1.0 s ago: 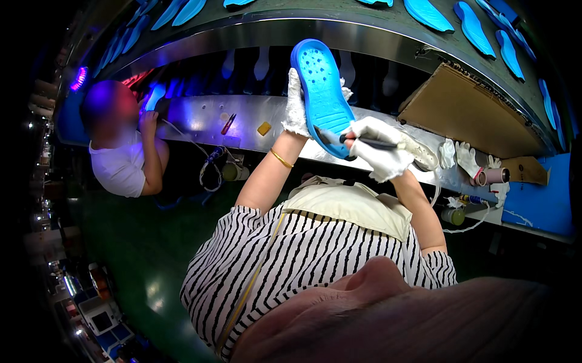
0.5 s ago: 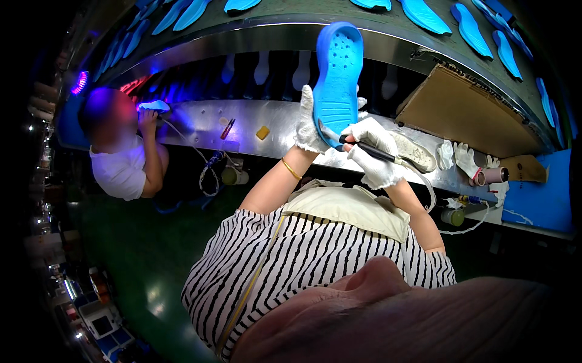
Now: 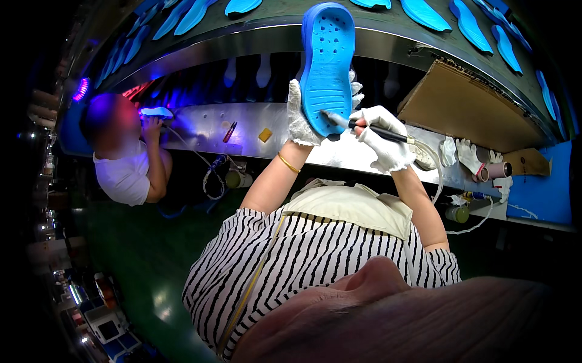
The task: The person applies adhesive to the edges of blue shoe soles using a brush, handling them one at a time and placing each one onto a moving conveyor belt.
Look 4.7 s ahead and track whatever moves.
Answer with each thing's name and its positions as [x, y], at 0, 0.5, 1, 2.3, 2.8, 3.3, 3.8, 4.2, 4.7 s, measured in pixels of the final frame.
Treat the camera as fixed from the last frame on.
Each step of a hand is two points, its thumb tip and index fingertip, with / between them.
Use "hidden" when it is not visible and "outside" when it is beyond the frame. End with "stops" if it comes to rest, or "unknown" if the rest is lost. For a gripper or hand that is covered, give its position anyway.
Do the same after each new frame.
blue shoe sole: [327, 73] [321, 63] [349, 83] [331, 78] [337, 84] [351, 107] [340, 82] outside outside
blue shoe sole: [244, 5] [244, 5] [244, 5] [244, 5] [244, 5] [244, 5] [244, 5] [244, 5] outside
black-handled glue brush with hose: [368, 129] [362, 147] [357, 138] [348, 142] [347, 137] [408, 75] [374, 118] [398, 124] [408, 128]
left hand: [286, 79]/[339, 67] [278, 65]/[335, 59] [324, 60]/[357, 73] [301, 82]/[344, 74] [309, 90]/[345, 85] [319, 94]/[358, 102] [307, 73]/[340, 77] outside [270, 12]/outside
right hand: [355, 135]/[358, 129] [354, 152]/[355, 145] [352, 143]/[351, 137] [345, 142]/[344, 137] [344, 131]/[347, 129] [398, 76]/[401, 72] [369, 121]/[368, 112] [392, 127]/[395, 123] [401, 133]/[407, 128]

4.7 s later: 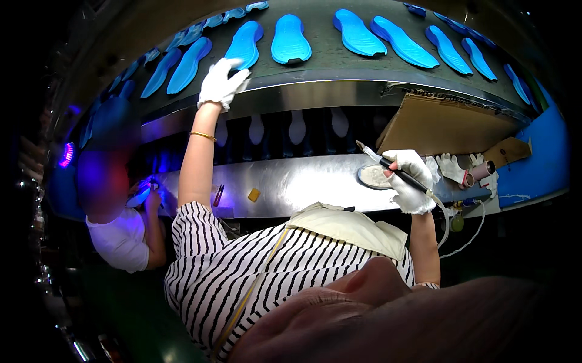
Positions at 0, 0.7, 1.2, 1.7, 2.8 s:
blue shoe sole: [244, 45] [267, 189] [316, 196] [311, 193] [281, 182]
black-handled glue brush with hose: [393, 168] [379, 167] [360, 160] [344, 166] [329, 188]
left hand: [246, 72]/[241, 59] [197, 119]/[221, 146] [272, 158]/[316, 148] [280, 164]/[316, 149] [255, 176]/[289, 162]
right hand: [387, 174]/[392, 169] [369, 172]/[373, 165] [347, 164]/[350, 150] [332, 170]/[335, 156] [326, 188]/[330, 181]

